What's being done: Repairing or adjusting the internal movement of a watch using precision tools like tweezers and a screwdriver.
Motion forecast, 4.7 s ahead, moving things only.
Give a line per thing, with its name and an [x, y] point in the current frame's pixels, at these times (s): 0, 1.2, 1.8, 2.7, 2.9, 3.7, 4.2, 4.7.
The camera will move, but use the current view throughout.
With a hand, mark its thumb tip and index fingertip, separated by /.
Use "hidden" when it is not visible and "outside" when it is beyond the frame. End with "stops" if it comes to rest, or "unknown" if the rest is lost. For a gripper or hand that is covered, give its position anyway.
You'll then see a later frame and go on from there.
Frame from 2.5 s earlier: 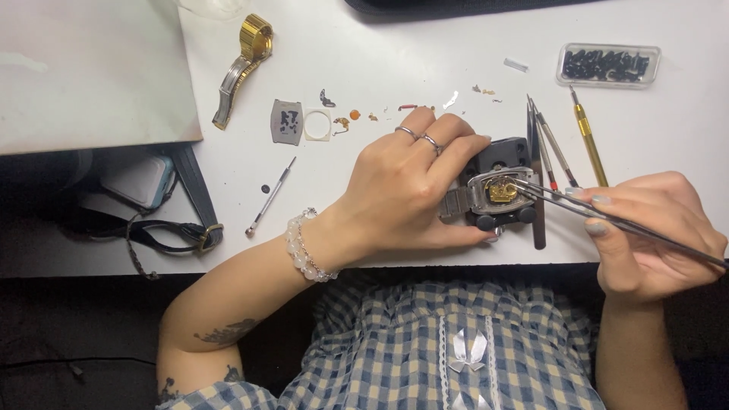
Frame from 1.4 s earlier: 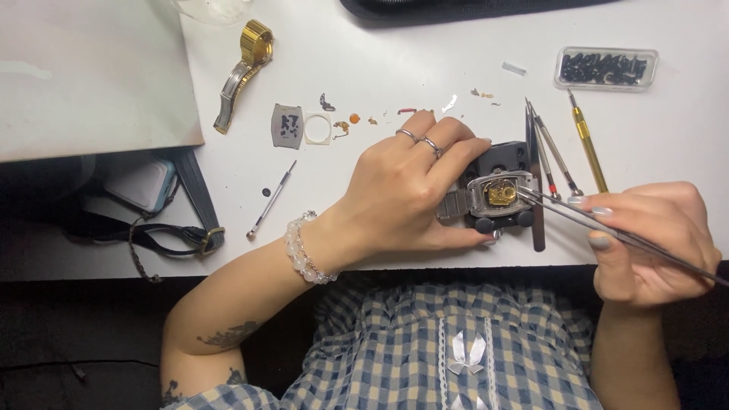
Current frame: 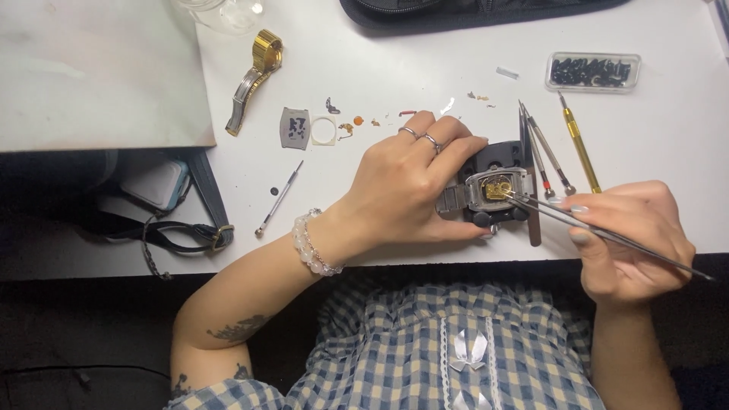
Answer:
open steel watch clamped in black holder: [496, 187] [498, 192] [505, 204] stops
black tweezers with silver tips: [609, 235] [613, 253] [617, 295] [620, 303] [613, 302] [613, 296] stops
left hand: [498, 228]/[476, 142] [497, 230]/[480, 148] [494, 248]/[498, 163] [497, 224]/[496, 169] [500, 232]/[492, 162] stops
right hand: [578, 222]/[578, 212] [581, 235]/[577, 223] [576, 268]/[572, 254] [580, 280]/[571, 258] [573, 272]/[572, 263] [571, 265]/[572, 253] [584, 281]/[577, 251] [581, 274]/[574, 249]

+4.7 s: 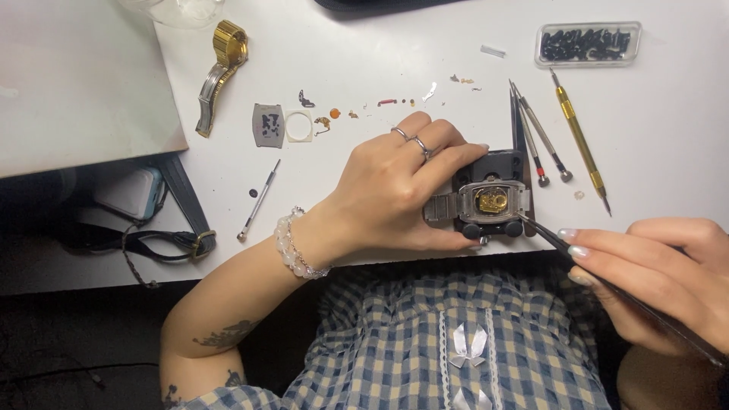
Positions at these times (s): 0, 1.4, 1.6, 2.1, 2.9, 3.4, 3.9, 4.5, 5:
open steel watch clamped in black holder: [491, 197] [491, 197] [491, 197] [495, 198] [493, 205] [487, 262] stops
black tweezers with silver tips: [624, 294] [623, 275] [628, 266] [659, 226] [673, 192] [648, 170] [649, 167] stops
left hand: [492, 232]/[477, 148] [491, 231]/[478, 150] [491, 231]/[477, 148] [487, 221]/[479, 161] [488, 239]/[479, 165] [471, 311]/[466, 204] [477, 319]/[466, 208] [475, 310]/[469, 211] [471, 308]/[468, 213]
right hand: [584, 269]/[575, 242] [596, 246]/[594, 246] [622, 265]/[626, 256] [651, 225]/[653, 218] [639, 151]/[653, 137] [629, 136]/[639, 117] [629, 136]/[644, 113] [631, 135]/[651, 107] [630, 134]/[650, 104]

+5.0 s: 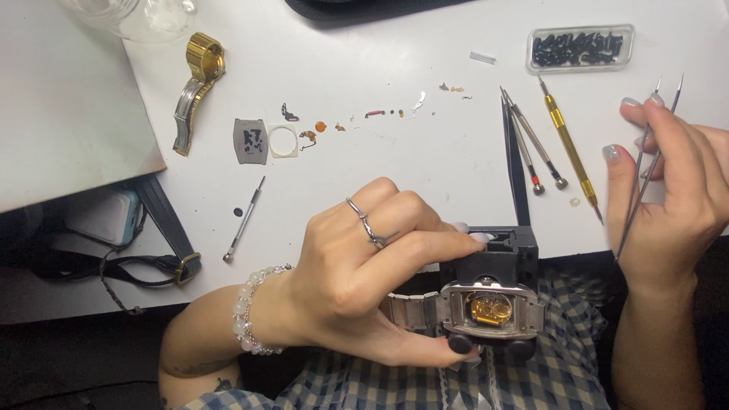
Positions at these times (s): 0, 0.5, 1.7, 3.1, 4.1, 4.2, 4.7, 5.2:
open steel watch clamped in black holder: [490, 298] [486, 299] [487, 300] [473, 287] [468, 277] [469, 275] [468, 276] [468, 270]
black tweezers with silver tips: [646, 167] [646, 169] [675, 190] [654, 339] [526, 352] [525, 353] [527, 357] [525, 348]
left hand: [476, 349]/[467, 239] [477, 350]/[466, 237] [483, 351]/[467, 240] [464, 346]/[461, 232] [467, 316]/[453, 226] [467, 314]/[453, 225] [468, 318]/[454, 225] [465, 311]/[454, 221]
right hand: [627, 139]/[647, 108] [624, 139]/[642, 108] [644, 163]/[670, 118] [648, 355]/[624, 310] [498, 344]/[513, 332] [499, 347]/[515, 333] [499, 348]/[516, 334] [498, 341]/[513, 330]

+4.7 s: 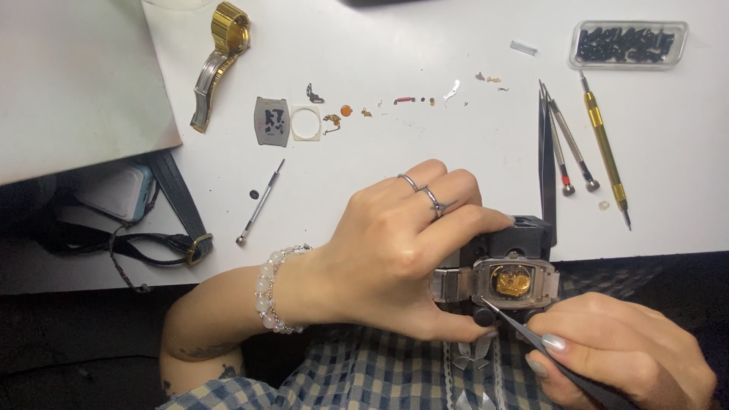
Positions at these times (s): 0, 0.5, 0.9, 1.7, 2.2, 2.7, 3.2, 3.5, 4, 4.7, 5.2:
open steel watch clamped in black holder: [510, 276] [510, 269] [509, 272] [517, 281] [515, 281] [517, 273] [505, 258] [493, 245] [485, 232] [477, 233] [472, 236]
black tweezers with silver tips: [560, 363] [558, 353] [562, 358] [624, 356] [629, 363] [656, 350] [632, 295] [560, 294] [550, 265] [552, 234] [552, 224]
left hand: [509, 320]/[496, 221] [505, 312]/[495, 217] [507, 316]/[494, 218] [509, 339]/[499, 226] [510, 342]/[503, 228] [513, 331]/[499, 218] [510, 290]/[482, 209] [515, 272]/[446, 208] [526, 296]/[435, 212] [452, 260]/[454, 222] [455, 270]/[444, 228]
right hand: [530, 352]/[550, 339] [527, 345]/[546, 335] [528, 345]/[551, 337] [582, 350]/[599, 325] [578, 356]/[587, 329] [704, 383]/[661, 347] [542, 283]/[564, 249] [507, 277]/[531, 261] [517, 261]/[533, 240] [526, 245]/[524, 212] [520, 242]/[514, 214]

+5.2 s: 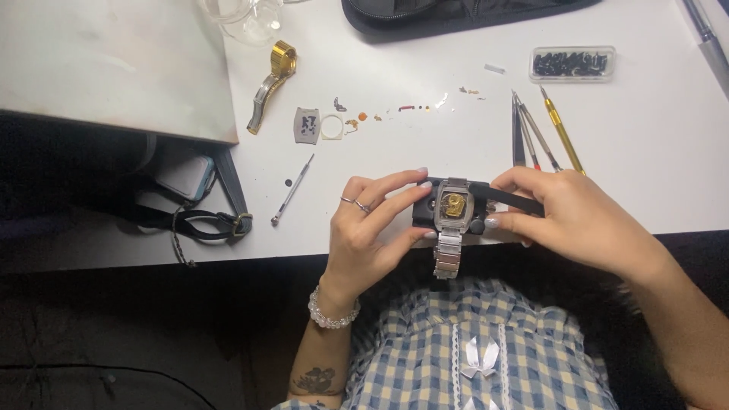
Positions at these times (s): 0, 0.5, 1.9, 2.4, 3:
open steel watch clamped in black holder: [452, 208] [442, 204] [443, 189] [446, 195] [451, 202]
black tweezers with silver tips: [518, 203] [518, 160] [523, 138] stops
black tweezers: [517, 134] [496, 110] [568, 125] stops
precision screwdriver with red band: [527, 139] [519, 112] [597, 123] stops
precision screwdriver with black band: [540, 136] [528, 116] [606, 121] stops
gold spring bar tool: [563, 132] [550, 110] [623, 134] stops
left hand: [436, 226]/[424, 187] [433, 230]/[410, 192] [429, 209]/[409, 177] [423, 207]/[409, 186] [423, 211]/[412, 186]
right hand: [495, 220]/[491, 201] [515, 153]/[509, 130] [498, 179]/[500, 159] [492, 193]/[486, 183] [501, 210]/[516, 200]

